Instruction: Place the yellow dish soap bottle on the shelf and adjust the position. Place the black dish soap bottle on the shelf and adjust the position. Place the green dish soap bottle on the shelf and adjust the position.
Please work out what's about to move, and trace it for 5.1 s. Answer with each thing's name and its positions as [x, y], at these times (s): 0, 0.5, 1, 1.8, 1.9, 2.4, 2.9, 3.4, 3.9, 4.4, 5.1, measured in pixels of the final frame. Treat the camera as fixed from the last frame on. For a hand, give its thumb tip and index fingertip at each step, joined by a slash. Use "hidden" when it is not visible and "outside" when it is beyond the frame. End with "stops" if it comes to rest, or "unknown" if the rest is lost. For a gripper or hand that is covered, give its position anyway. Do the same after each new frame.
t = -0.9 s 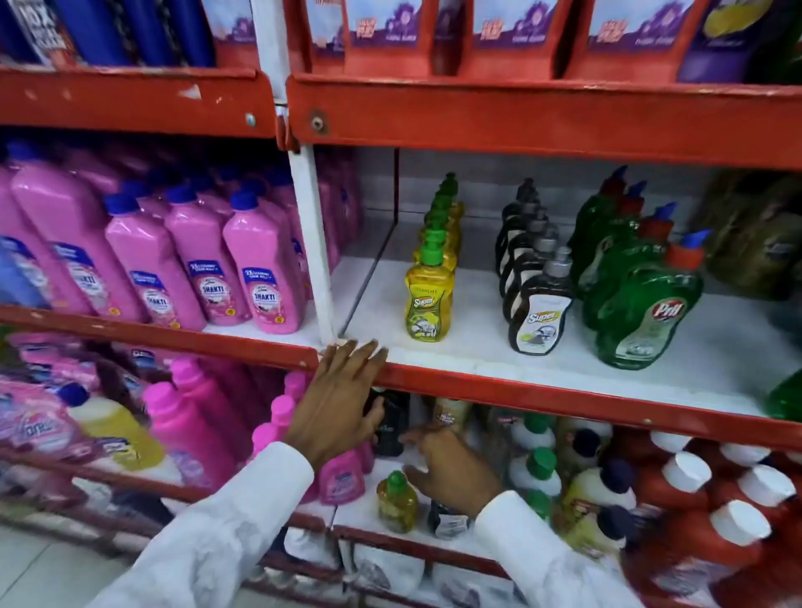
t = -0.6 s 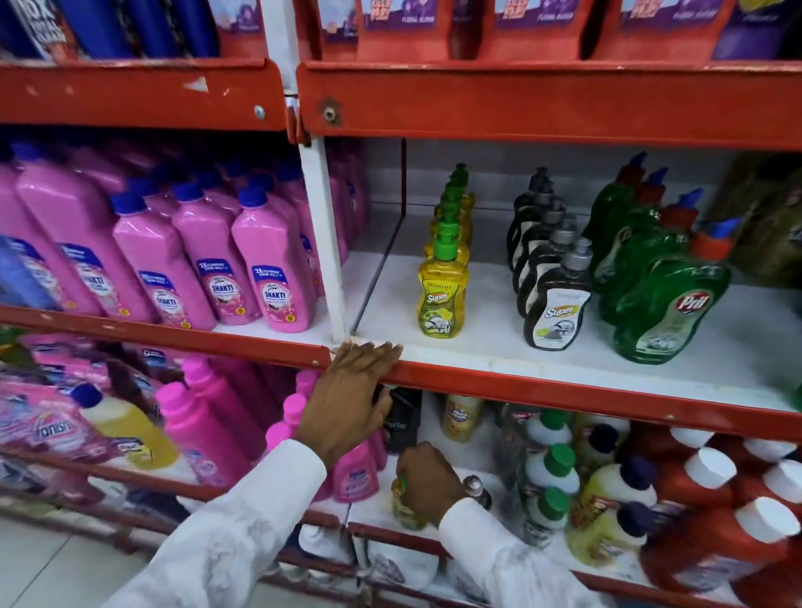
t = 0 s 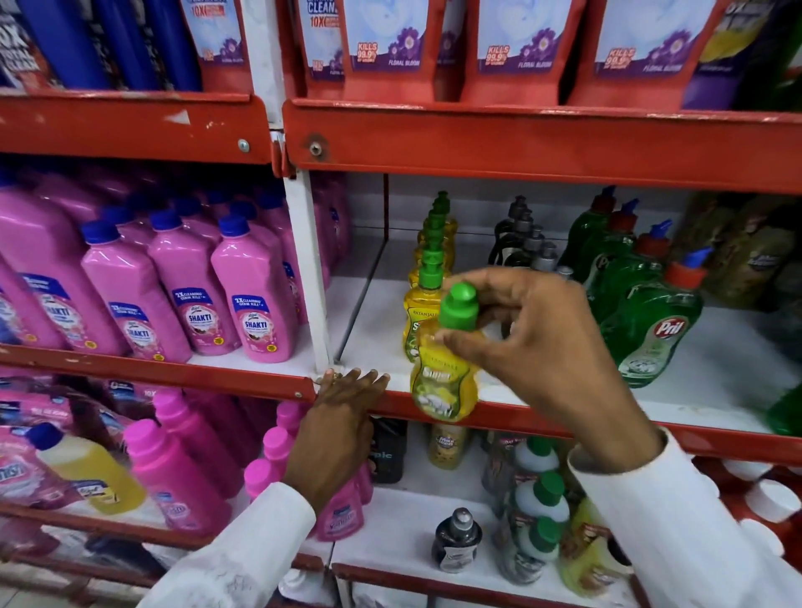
yellow dish soap bottle with green cap: [445, 369] [422, 349] stops
black dish soap bottle with grey cap: [457, 543] [457, 543] [457, 543] [495, 510] [526, 480] [572, 362] [550, 360] stops
green Pril dish soap bottle: [788, 412] [788, 412] [788, 412] [788, 412] [788, 412] [788, 412] [788, 412] [788, 412] outside [733, 364] [675, 361]
left hand: [359, 425]/[385, 379] [370, 423]/[387, 376] [421, 434]/[423, 394] [468, 431]/[474, 401] [466, 431]/[474, 402] [476, 438]/[483, 402] [540, 470]/[545, 415] [586, 476]/[593, 422] [595, 483]/[599, 421] [611, 464]/[610, 419] [655, 405]/[628, 365]
right hand: [434, 343]/[440, 294] [416, 328]/[417, 289] [487, 403]/[488, 367] [496, 502]/[492, 481] [532, 472]/[525, 431] [571, 337]/[572, 286] [580, 350]/[593, 302] [784, 394]/outside [738, 374]/outside [651, 372]/[723, 355] [684, 415]/[685, 382]

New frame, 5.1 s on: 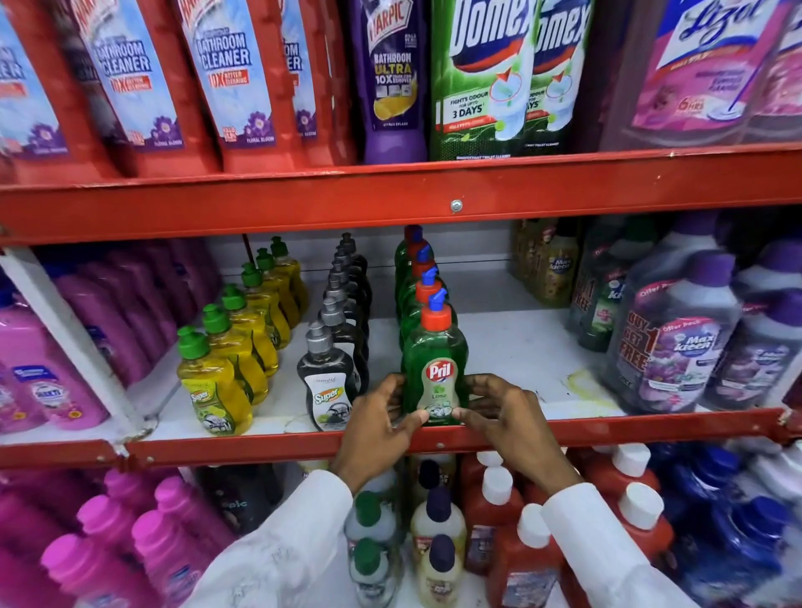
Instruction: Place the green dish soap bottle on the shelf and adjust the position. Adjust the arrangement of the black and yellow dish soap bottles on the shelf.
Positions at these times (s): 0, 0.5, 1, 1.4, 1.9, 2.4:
left hand: [427, 412]/[412, 377] [410, 416]/[399, 377] [320, 420]/[315, 388] [325, 418]/[322, 391] [179, 414]/[183, 406] [207, 421]/[205, 390]
right hand: [455, 416]/[460, 385] [468, 396]/[487, 384] [347, 414]/[346, 384] [354, 415]/[357, 390] [286, 434]/[282, 416] [228, 418]/[232, 386]

